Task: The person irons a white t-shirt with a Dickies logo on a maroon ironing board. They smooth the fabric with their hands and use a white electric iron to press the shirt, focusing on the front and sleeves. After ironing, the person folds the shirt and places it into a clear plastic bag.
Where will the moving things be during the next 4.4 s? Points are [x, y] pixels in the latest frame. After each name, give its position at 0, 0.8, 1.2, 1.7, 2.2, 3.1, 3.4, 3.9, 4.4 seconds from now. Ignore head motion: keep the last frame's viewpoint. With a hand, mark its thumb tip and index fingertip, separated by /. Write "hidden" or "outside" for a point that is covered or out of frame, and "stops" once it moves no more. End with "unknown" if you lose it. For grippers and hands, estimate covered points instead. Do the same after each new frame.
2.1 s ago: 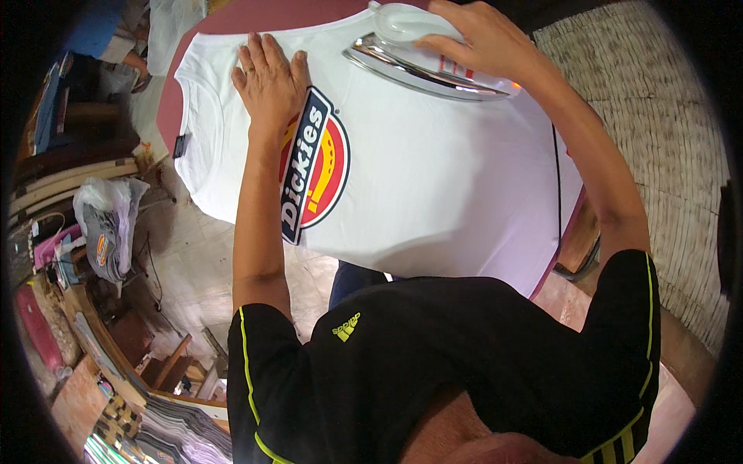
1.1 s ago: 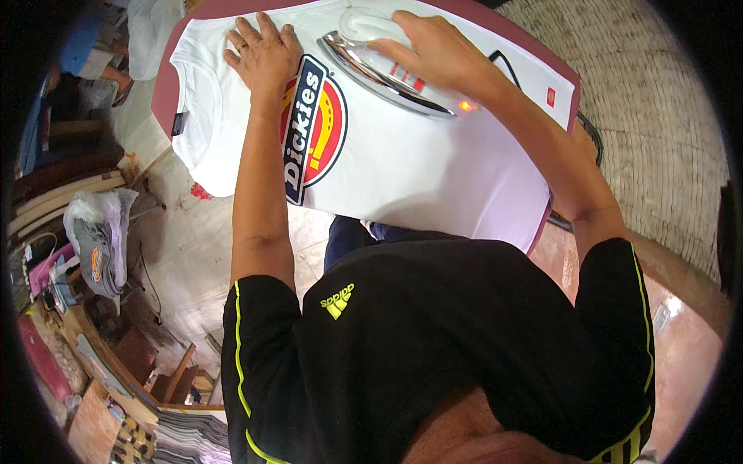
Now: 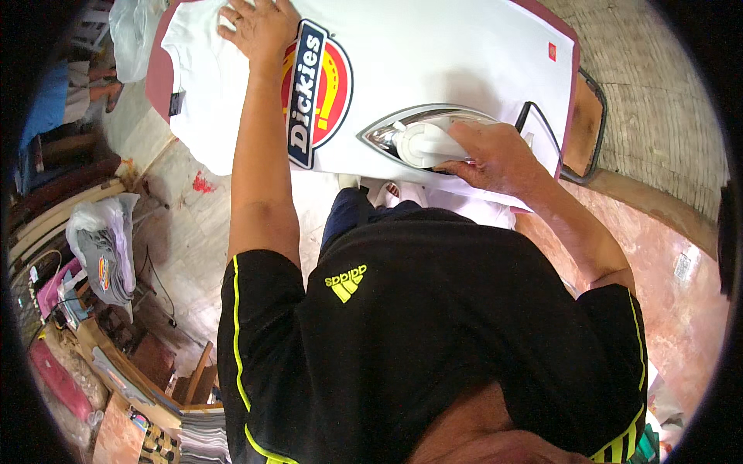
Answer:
white electric iron: [432, 142] [491, 23] [526, 35] [557, 97] [559, 70] [566, 60] [555, 91] [511, 108] [532, 138]
left hand: [281, 0]/outside outside [405, 5]/outside [391, 7]/outside [388, 9]/outside [384, 7]/outside [381, 5]/outside [388, 8]/outside [407, 135]/[381, 93]
right hand: [439, 164]/[452, 131] outside [532, 5]/[548, 21] [571, 76]/[576, 84] [569, 49]/[578, 53] [579, 33]/[580, 37] [559, 72]/[569, 68] [517, 103]/[527, 93] [541, 136]/[551, 122]

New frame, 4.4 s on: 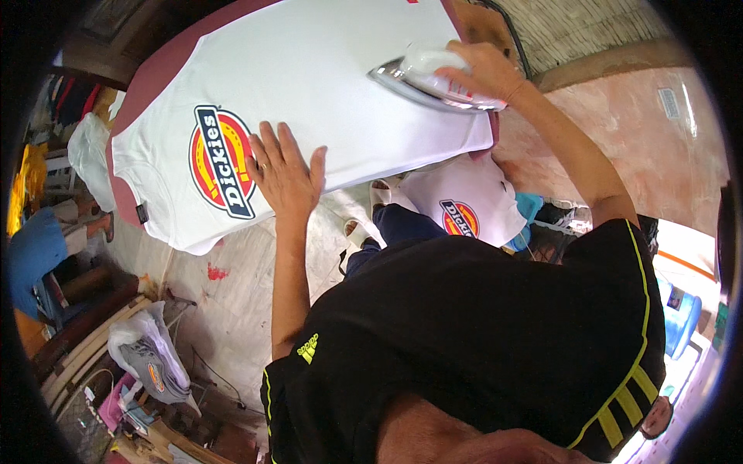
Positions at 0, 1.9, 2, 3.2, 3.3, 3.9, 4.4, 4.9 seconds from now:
white electric iron: [435, 81] [130, 126] [128, 127] [137, 123] [144, 114] [167, 91] [154, 104] [220, 52]
white sleeveless Dickies shirt: [300, 110] [275, 124] [273, 125] [265, 120] [268, 118] [294, 129] [270, 128] [270, 128]
left hand: [321, 147]/[282, 125] [128, 161]/[129, 168] [127, 161]/[128, 169] [127, 163]/[129, 167] [126, 161]/[128, 166] [121, 135]/[122, 144] [278, 61]/[281, 45] [405, 50]/[406, 45]
right hand: [438, 74]/[446, 56] [111, 127]/[121, 107] [109, 130]/[118, 109] [120, 126]/[130, 106] [130, 117]/[139, 98] [159, 90]/[163, 75] [128, 115]/[134, 100] [202, 48]/[217, 34]

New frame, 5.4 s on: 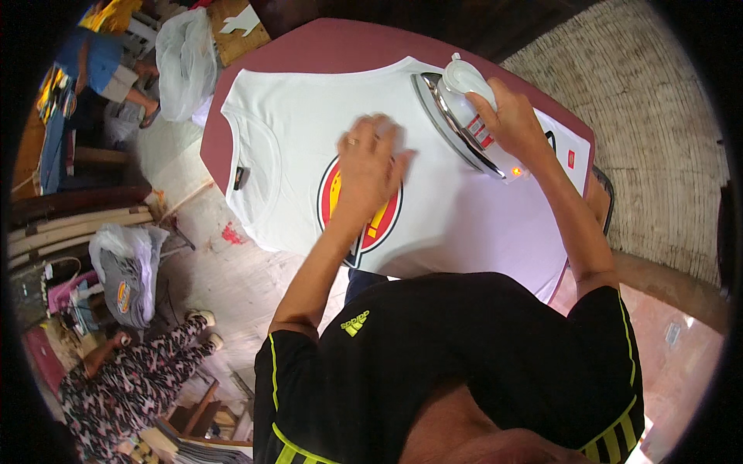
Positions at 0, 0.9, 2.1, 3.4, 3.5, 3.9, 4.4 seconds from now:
white electric iron: [469, 118] [479, 109] [321, 84] [500, 146] [507, 160] [497, 279] [558, 153]
left hand: [409, 153]/[398, 130] [376, 134]/[346, 98] [371, 150]/[366, 149] [506, 293]/[508, 289] [506, 308]/[507, 304] [475, 346]/[480, 344] [442, 250]/[448, 244]
right hand: [468, 94]/[486, 96] [479, 77]/[492, 77] [315, 74]/[332, 56] [497, 98]/[505, 93] [507, 112]/[511, 117] [489, 276]/[503, 256] [565, 108]/[570, 114]

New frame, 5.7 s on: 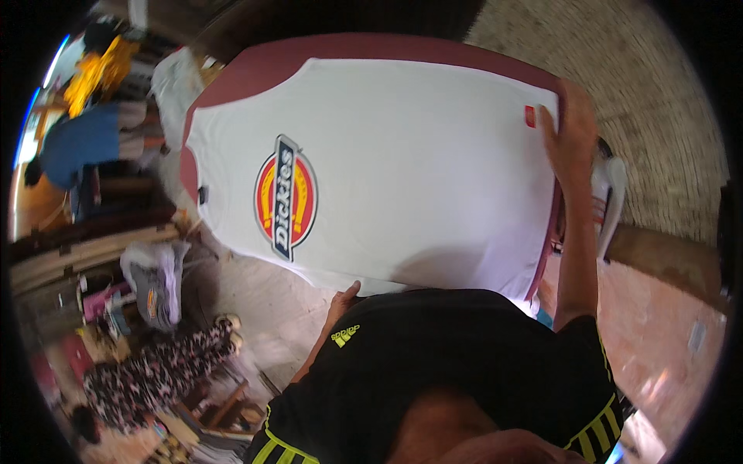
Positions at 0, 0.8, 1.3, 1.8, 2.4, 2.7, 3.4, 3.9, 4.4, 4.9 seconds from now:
white sleeveless Dickies shirt: [377, 174] [342, 228] [407, 139] [469, 74] [388, 202] [375, 239] [391, 189] [397, 184] stops
left hand: [361, 283]/[366, 293] [182, 307]/[180, 279] [71, 91]/[86, 65] [113, 18]/outside [258, 234]/[264, 229] [228, 243]/[236, 246] [255, 187]/[249, 175] [254, 172]/[249, 171] [333, 74]/[339, 55] [354, 33]/[350, 28]
right hand: [542, 106]/[564, 79] [673, 152]/[649, 108] unknown

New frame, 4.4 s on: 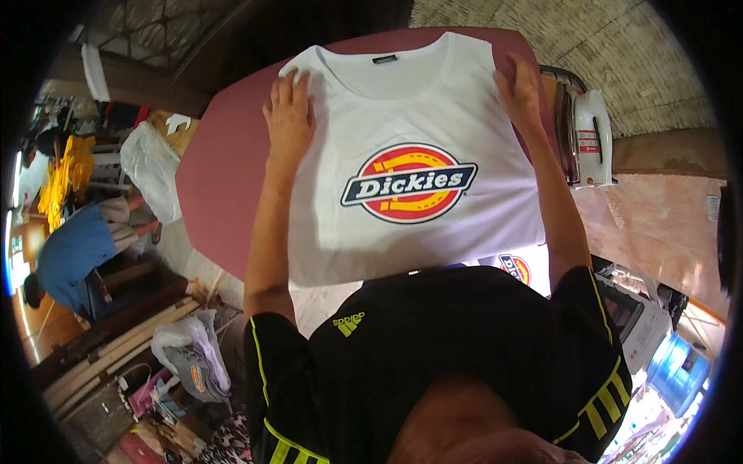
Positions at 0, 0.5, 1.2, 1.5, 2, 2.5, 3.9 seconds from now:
white electric iron: [587, 139] [587, 139] [587, 139] [587, 139] [583, 137] [552, 205] [515, 179]
left hand: [311, 100]/[310, 80] [313, 55]/[307, 51] [349, 123]/[331, 87] [449, 159]/[440, 114] [536, 268]/[547, 233] [448, 205]/[431, 166] [450, 203]/[435, 165]
right hand: [498, 75]/[510, 54] [486, 46]/[492, 37] [473, 167]/[482, 133] [510, 211]/[520, 173] [593, 113]/[592, 116] [572, 193]/[577, 179] [527, 158]/[539, 142]

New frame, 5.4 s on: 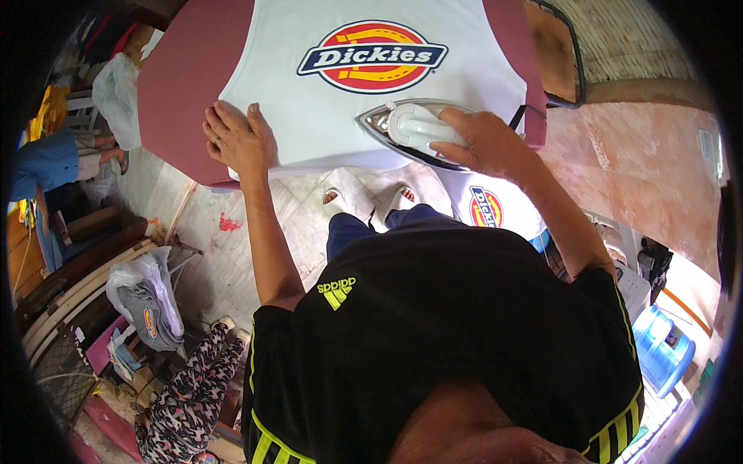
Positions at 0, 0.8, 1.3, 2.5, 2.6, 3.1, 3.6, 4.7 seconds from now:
white electric iron: [423, 135] [276, 130] [259, 128] [245, 33] [256, 13] [257, 15] [243, 33] [380, 216]
white sleeveless Dickies shirt: [371, 81] [376, 78] [377, 73] [391, 96] [389, 95] [386, 89] [376, 89] [360, 68]
left hand: [257, 105]/[220, 102] [234, 97]/[232, 96] [229, 97]/[231, 98] outside outside outside outside [308, 45]/[295, 8]
right hand: [433, 146]/[437, 119] [270, 139]/[296, 122] [255, 145]/[274, 125] [251, 33]/[254, 12] [262, 3]/outside outside [247, 24]/[261, 9] [405, 213]/[406, 210]

